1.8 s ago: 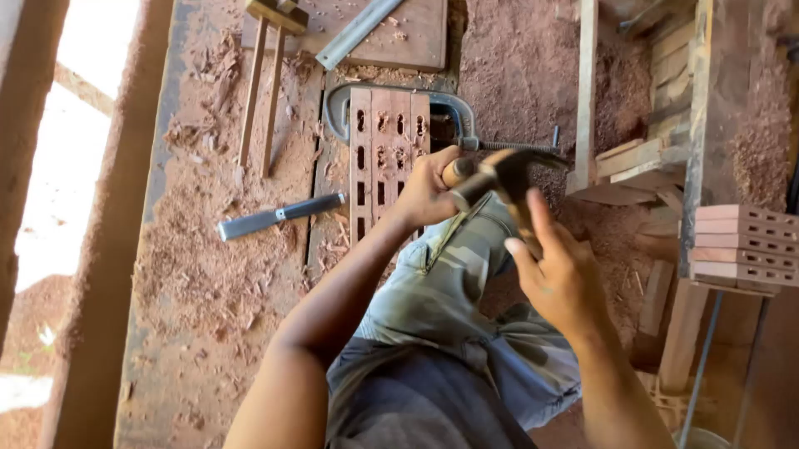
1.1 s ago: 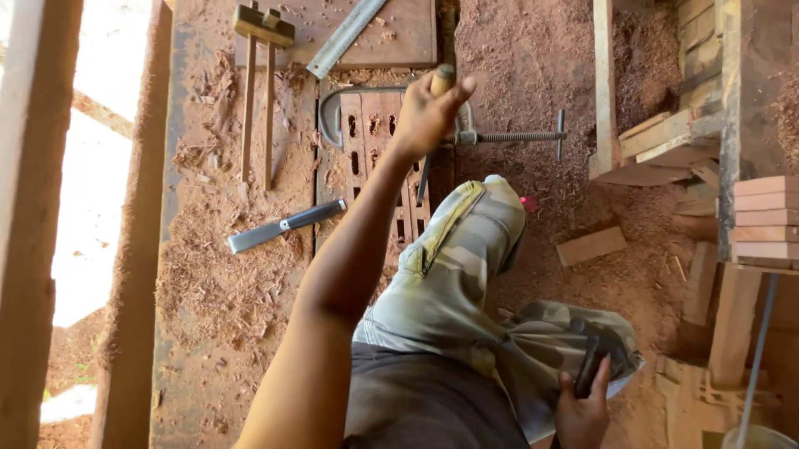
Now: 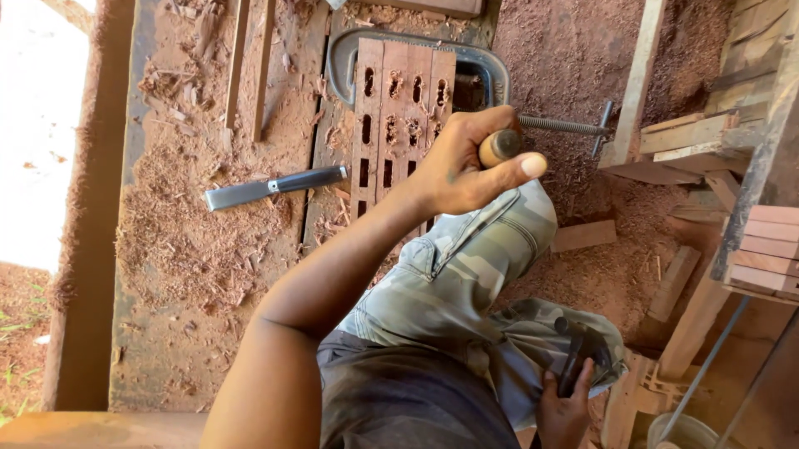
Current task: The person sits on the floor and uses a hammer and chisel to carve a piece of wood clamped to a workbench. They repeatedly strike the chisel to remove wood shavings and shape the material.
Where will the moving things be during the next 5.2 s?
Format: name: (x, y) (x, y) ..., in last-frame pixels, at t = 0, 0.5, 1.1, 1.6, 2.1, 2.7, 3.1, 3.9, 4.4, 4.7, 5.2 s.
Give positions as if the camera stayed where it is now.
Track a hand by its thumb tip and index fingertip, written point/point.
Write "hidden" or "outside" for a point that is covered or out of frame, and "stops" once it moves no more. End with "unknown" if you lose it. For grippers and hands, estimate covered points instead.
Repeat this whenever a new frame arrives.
claw hammer: (573, 364) (573, 366) (577, 367) (631, 355) (743, 321) (522, 206) (689, 307) (659, 363) (660, 350) (687, 295) (448, 175)
narrow chisel with wooden handle: (489, 152) (499, 158) (497, 161) (458, 158) (473, 165) (464, 166) (492, 132) (406, 153) (377, 151) (371, 157) (415, 170)
left hand: (539, 167)/(500, 165) (548, 172)/(507, 168) (542, 179)/(502, 175) (511, 164)/(468, 168) (523, 174)/(478, 176) (498, 178)/(475, 178) (535, 159)/(513, 153) (449, 161)/(425, 166) (402, 150)/(385, 159) (397, 157)/(378, 165) (433, 172)/(434, 139)
right hand: (549, 378)/(591, 364) (550, 378)/(592, 363) (554, 379)/(596, 363) (604, 345)/(657, 319) (708, 293)/(702, 278) (532, 254)/(557, 194) (637, 309)/(750, 249) (616, 369)/(696, 325) (616, 345)/(702, 297) (625, 293)/(725, 244) (492, 224)/(479, 160)

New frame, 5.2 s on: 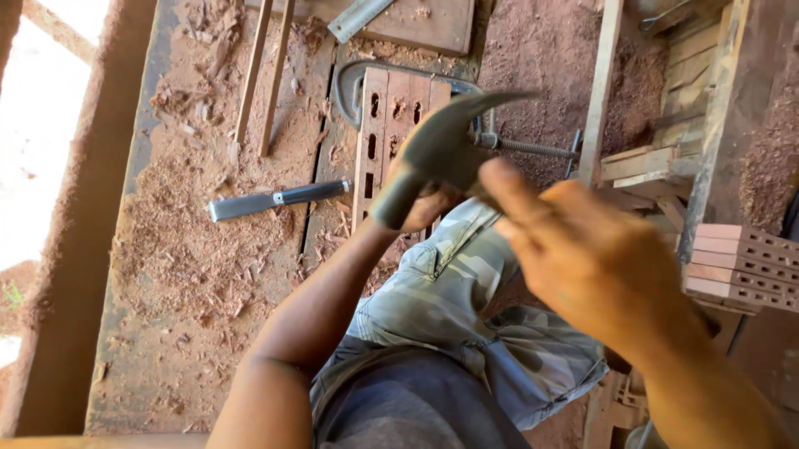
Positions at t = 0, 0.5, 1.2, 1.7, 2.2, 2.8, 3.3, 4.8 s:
claw hammer: (474, 175) (621, 205) (514, 221) (581, 357) (562, 354) stops
narrow chisel with wooden handle: (434, 179) (469, 190) (463, 202) (459, 209) (516, 128) (454, 151) (461, 163) (463, 196)
left hand: (446, 183)/(447, 154) (493, 197)/(474, 193) (491, 201)/(483, 188) (492, 202)/(477, 203) (540, 129)/(534, 113) (473, 134)/(464, 133) (479, 152)/(470, 158) (479, 205)/(473, 204)
right hand: (509, 220)/(505, 159) (612, 236)/(630, 198) (521, 259)/(539, 209) (558, 368)/(593, 348) (544, 362)/(576, 348) stops

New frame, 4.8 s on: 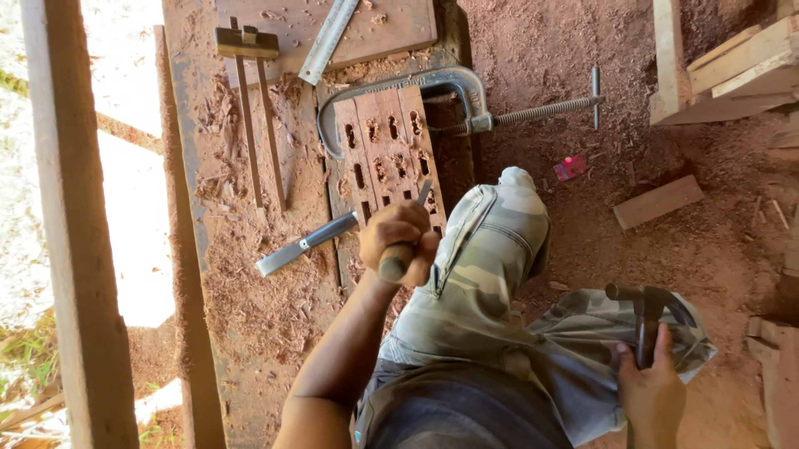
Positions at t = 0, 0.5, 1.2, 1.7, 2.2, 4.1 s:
claw hammer: (647, 337) (654, 346) (684, 371) (698, 378) (699, 384) (760, 396)
narrow chisel with wooden handle: (406, 234) (421, 281) (448, 290) (431, 281) (435, 282) (442, 271)
left hand: (430, 236)/(416, 241) (454, 301)/(440, 297) (488, 347)/(486, 302) (457, 333)/(467, 316) (460, 339)/(467, 314) (472, 320)/(469, 281)
right hand: (624, 350)/(666, 329) (629, 361)/(671, 340) (658, 386)/(705, 361) (672, 395)/(720, 367) (670, 400)/(712, 371) outside/(738, 445)

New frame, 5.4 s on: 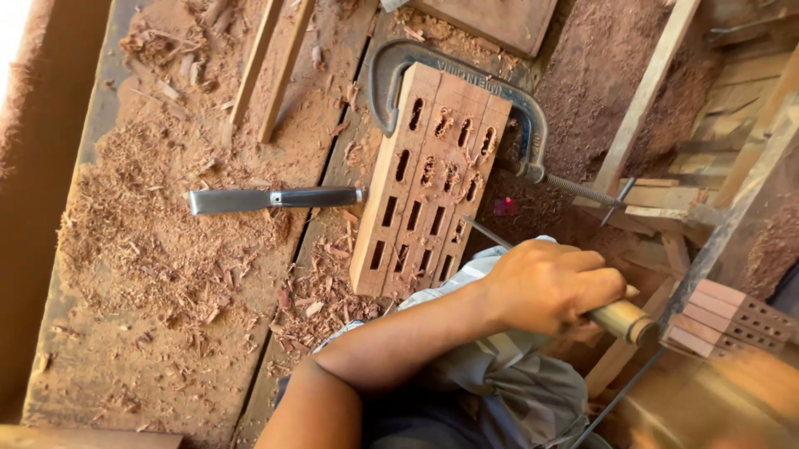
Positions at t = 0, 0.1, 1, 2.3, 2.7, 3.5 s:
claw hammer: hidden hidden (578, 290) (511, 387) (510, 388) (603, 306)
narrow chisel with wooden handle: (556, 284) (553, 280) (519, 284) (492, 228) (480, 218) hidden
left hand: (613, 318)/(599, 294) (607, 316)/(597, 291) (566, 300)/(546, 293) (508, 209)/(497, 222) (493, 198)/(479, 203) (560, 235)/(548, 221)

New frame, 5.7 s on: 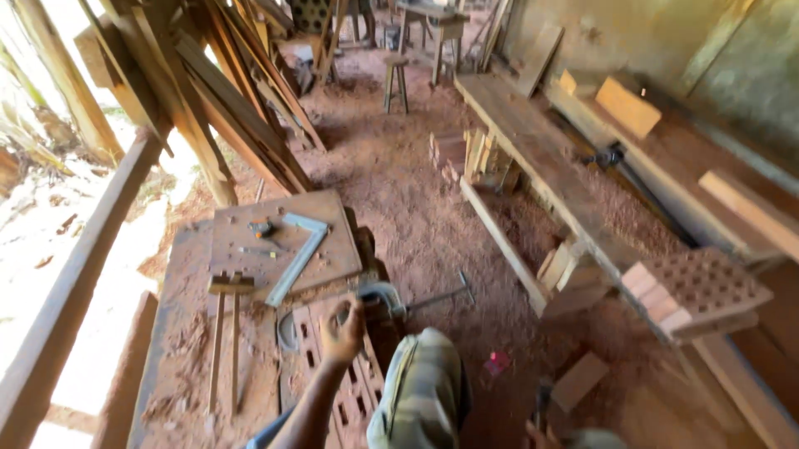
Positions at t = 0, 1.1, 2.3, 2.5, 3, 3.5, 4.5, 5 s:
claw hammer: (542, 412) (500, 394) (541, 433) (561, 443) (558, 443) (538, 438) stops
narrow chisel with wooden handle: (341, 317) (347, 352) (266, 446) outside stops
wide chisel with black handle: (268, 433) (268, 433) (268, 433) (278, 406) (249, 375) (380, 315) (376, 310) (369, 316)
left hand: (356, 304)/(360, 316) (362, 331)/(357, 341) (300, 429)/(292, 413) (292, 415)/(288, 396) (265, 381)/(252, 374) (411, 327)/(406, 318) (412, 312)/(399, 308) (410, 317)/(399, 317)
right hand: (529, 419)/(529, 428) (501, 384)/(489, 390) (534, 393)/(531, 401) (550, 400)/(545, 405) (547, 406)/(543, 417) (526, 398)/(520, 409) stops

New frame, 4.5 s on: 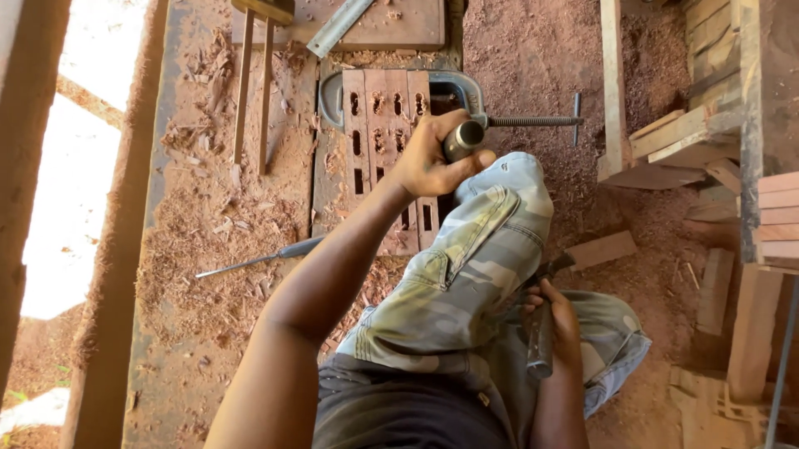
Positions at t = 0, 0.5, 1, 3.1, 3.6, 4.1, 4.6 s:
claw hammer: (542, 318) (545, 321) (545, 326) (479, 174) (604, 285) (743, 326) (616, 166)
wide chisel with black handle: (459, 142) (452, 148) (445, 132) hidden (456, 105) (459, 127) (459, 144)
left hand: (492, 162)/(474, 151) (490, 168)/(473, 162) (480, 157)/(473, 149) (427, 134)/(440, 135) (476, 123)/(475, 115) (477, 148)/(467, 147) (484, 157)/(475, 155)
right hand: (544, 282)/(539, 292) (549, 283)/(542, 291) (549, 286)/(539, 295) (496, 217)/(501, 165) (573, 307)/(620, 252) (748, 283)/outside (587, 191)/(647, 135)

